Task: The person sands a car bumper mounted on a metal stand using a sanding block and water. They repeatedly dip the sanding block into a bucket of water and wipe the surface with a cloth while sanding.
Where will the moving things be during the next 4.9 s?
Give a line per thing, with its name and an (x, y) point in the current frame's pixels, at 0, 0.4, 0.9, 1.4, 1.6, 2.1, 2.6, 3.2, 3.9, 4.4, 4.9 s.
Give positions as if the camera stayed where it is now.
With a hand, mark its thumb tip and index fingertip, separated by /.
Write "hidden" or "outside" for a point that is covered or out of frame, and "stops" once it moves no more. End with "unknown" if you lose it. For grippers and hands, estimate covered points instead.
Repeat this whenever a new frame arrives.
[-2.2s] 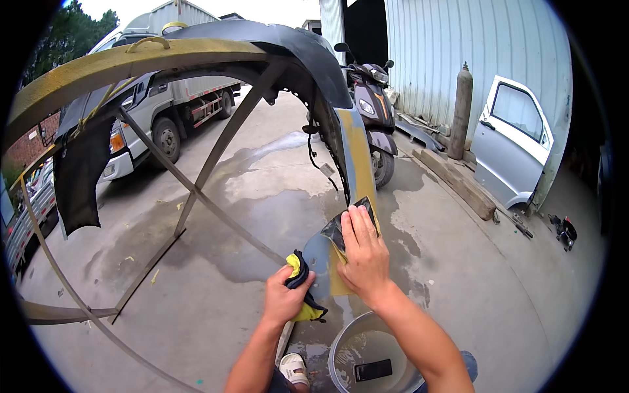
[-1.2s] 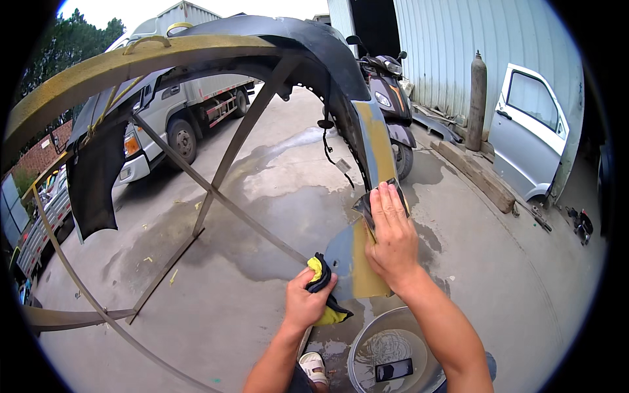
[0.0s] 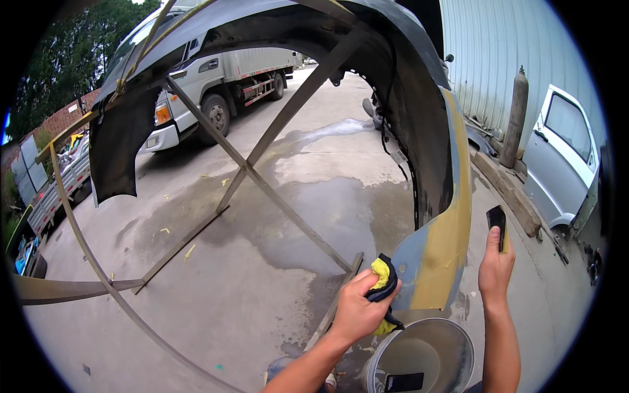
black sandpaper sanding block: (497, 226) (465, 141) (474, 98) (472, 90) (458, 134) (471, 240) (393, 292) (413, 363) (400, 373) (423, 282) (418, 268)
yellow and black cloth: (383, 287) (383, 282) (415, 274) (382, 320) (361, 323) (330, 308) (325, 317) (336, 304) (341, 303) (329, 308) (334, 309)
gray car bumper with yellow filler: (418, 64) (409, 62) (423, 41) (416, 20) (417, 39) (407, 55) (407, 59) (412, 48) (412, 51) (399, 49) (412, 57)
left hand: (397, 284)/(389, 281) (395, 282)/(386, 280) (427, 272)/(419, 268) (399, 320)/(388, 317) (374, 325)/(364, 324) (344, 303)/(336, 300) (339, 308)/(334, 307) (348, 298)/(340, 298) (353, 300)/(344, 301) (343, 302)/(335, 301) (349, 303)/(341, 302)
right hand: (495, 227)/(490, 224) (430, 154)/(458, 136) (481, 126)/(484, 119) (484, 137)/(491, 121) (457, 175)/(474, 141) (441, 261)/(459, 225) (384, 324)/(383, 290) (398, 387)/(403, 366) (395, 375)/(403, 368) (411, 266)/(420, 258) (403, 239)/(422, 250)

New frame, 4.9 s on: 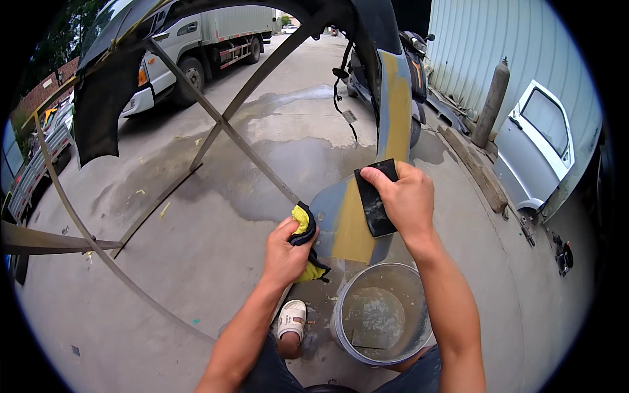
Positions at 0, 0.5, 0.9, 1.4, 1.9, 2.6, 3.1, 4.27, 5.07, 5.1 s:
black sandpaper sanding block: (378, 197) (348, 248) (351, 260) (364, 263) (329, 259) (365, 223) (368, 265) (408, 288) (358, 319) (356, 321)
yellow and black cloth: (306, 236) (303, 237) (302, 235) (299, 236) (294, 235) (295, 235) (292, 231) (346, 292) (385, 335) (385, 335)
gray car bumper with yellow filler: (381, 28) (381, 34) (386, 40) (386, 53) (383, 52) (381, 47) (378, 38) (362, 105) stops
left hand: (318, 230)/(311, 230) (315, 230)/(310, 228) (315, 228)/(311, 227) (314, 229)/(310, 227) (309, 225)/(307, 224) (311, 224)/(308, 223) (307, 221)/(305, 221) (364, 285)/(362, 282) (364, 322)/(357, 329) (359, 324)/(352, 330)
right hand: (365, 169)/(382, 183) (334, 232)/(359, 236) (336, 249)/(359, 245) (353, 258)/(372, 256) (328, 252)/(344, 250) (355, 209)/(373, 213) (356, 250)/(374, 253) (415, 276)/(409, 281) (422, 276)/(428, 274) (424, 276)/(429, 275)

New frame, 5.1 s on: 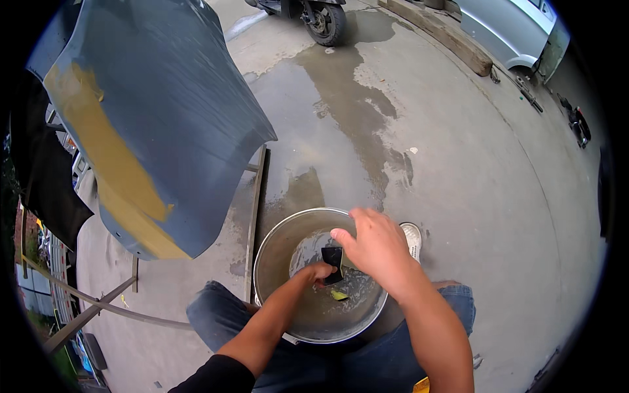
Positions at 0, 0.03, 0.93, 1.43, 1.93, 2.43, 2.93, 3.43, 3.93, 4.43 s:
black sandpaper sanding block: (332, 263) (334, 264) (176, 285) (146, 178) (184, 212) (196, 226) (179, 202) (155, 186) (145, 214) (143, 188)
gray car bumper with yellow filler: (128, 88) (128, 88) (91, 38) (85, 39) (85, 40) (84, 37) (87, 30) stops
left hand: (339, 267)/(336, 274) (338, 267)/(335, 274) (180, 294)/(169, 273) (166, 195)/(123, 156) (194, 228)/(162, 189) (216, 244)/(171, 213) (202, 217)/(150, 190) (170, 200)/(130, 175) (160, 215)/(127, 193) (162, 193)/(127, 163)
right hand: (338, 233)/(357, 220) (342, 232)/(360, 221) (226, 182)/(220, 205) (222, 202)/(213, 215) (224, 200)/(216, 215) (227, 202)/(218, 217) (231, 196)/(222, 211) (236, 188)/(230, 206) (232, 194)/(227, 212) (233, 194)/(227, 210)

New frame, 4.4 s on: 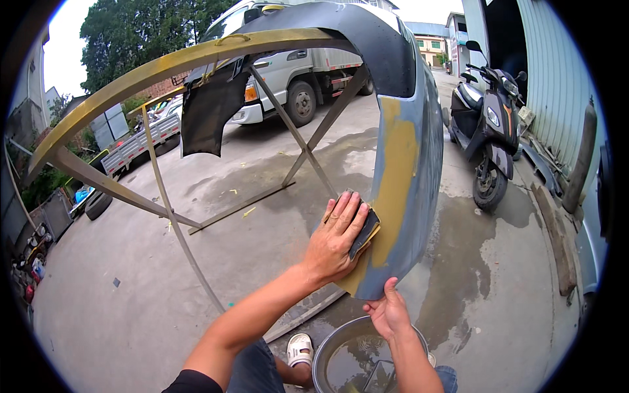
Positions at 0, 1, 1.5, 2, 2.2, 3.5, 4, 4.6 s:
black sandpaper sanding block: (358, 226) (354, 227) (372, 222) (370, 220) (368, 236) (389, 183) (390, 195) (414, 142)
left hand: (363, 240)/(366, 203) (364, 246)/(360, 205) (385, 245)/(366, 197) (383, 241)/(364, 193) (383, 257)/(363, 207) (397, 199)/(381, 149) (398, 229)/(396, 170) (421, 173)/(424, 125)

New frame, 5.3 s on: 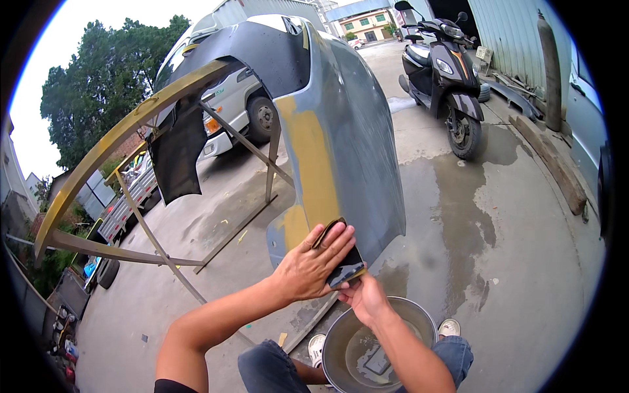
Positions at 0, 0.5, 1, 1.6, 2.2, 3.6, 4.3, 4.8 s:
black sandpaper sanding block: (340, 256) (332, 269) (335, 273) (324, 196) (334, 207) (384, 357) (359, 274) (361, 255)
gray car bumper with yellow filler: (297, 77) (293, 78) (291, 76) (302, 74) (300, 73) (307, 57) (302, 63) (303, 64)
left hand: (348, 284)/(351, 239) (337, 298)/(344, 254) (334, 289)/(351, 254) (342, 223)/(329, 171) (353, 236)/(339, 182) (307, 299)/(300, 286) (341, 281)/(346, 289) (343, 281)/(348, 289)
right hand: (363, 262)/(341, 270) (361, 262)/(339, 270) (359, 262)/(338, 268) (366, 261)/(344, 267) (370, 262)/(349, 269) (373, 359)/(382, 353) (344, 263)/(354, 263) (349, 248)/(359, 247)

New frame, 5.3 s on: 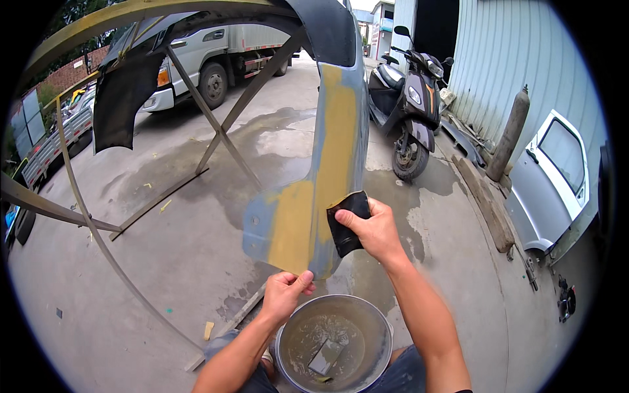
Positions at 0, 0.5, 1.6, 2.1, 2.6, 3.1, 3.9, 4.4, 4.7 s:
black sandpaper sanding block: (348, 223) (341, 262) (342, 231) (341, 260) (342, 243) (334, 275) (345, 228) (344, 252) (342, 249)
right hand: (338, 212)/(341, 216) (328, 251)/(333, 247) (336, 210)/(342, 215) (333, 239)/(341, 243) (336, 218)/(341, 225) (325, 256)/(334, 261) (328, 246)/(337, 222) (324, 264)/(334, 243) (321, 267)/(332, 244)

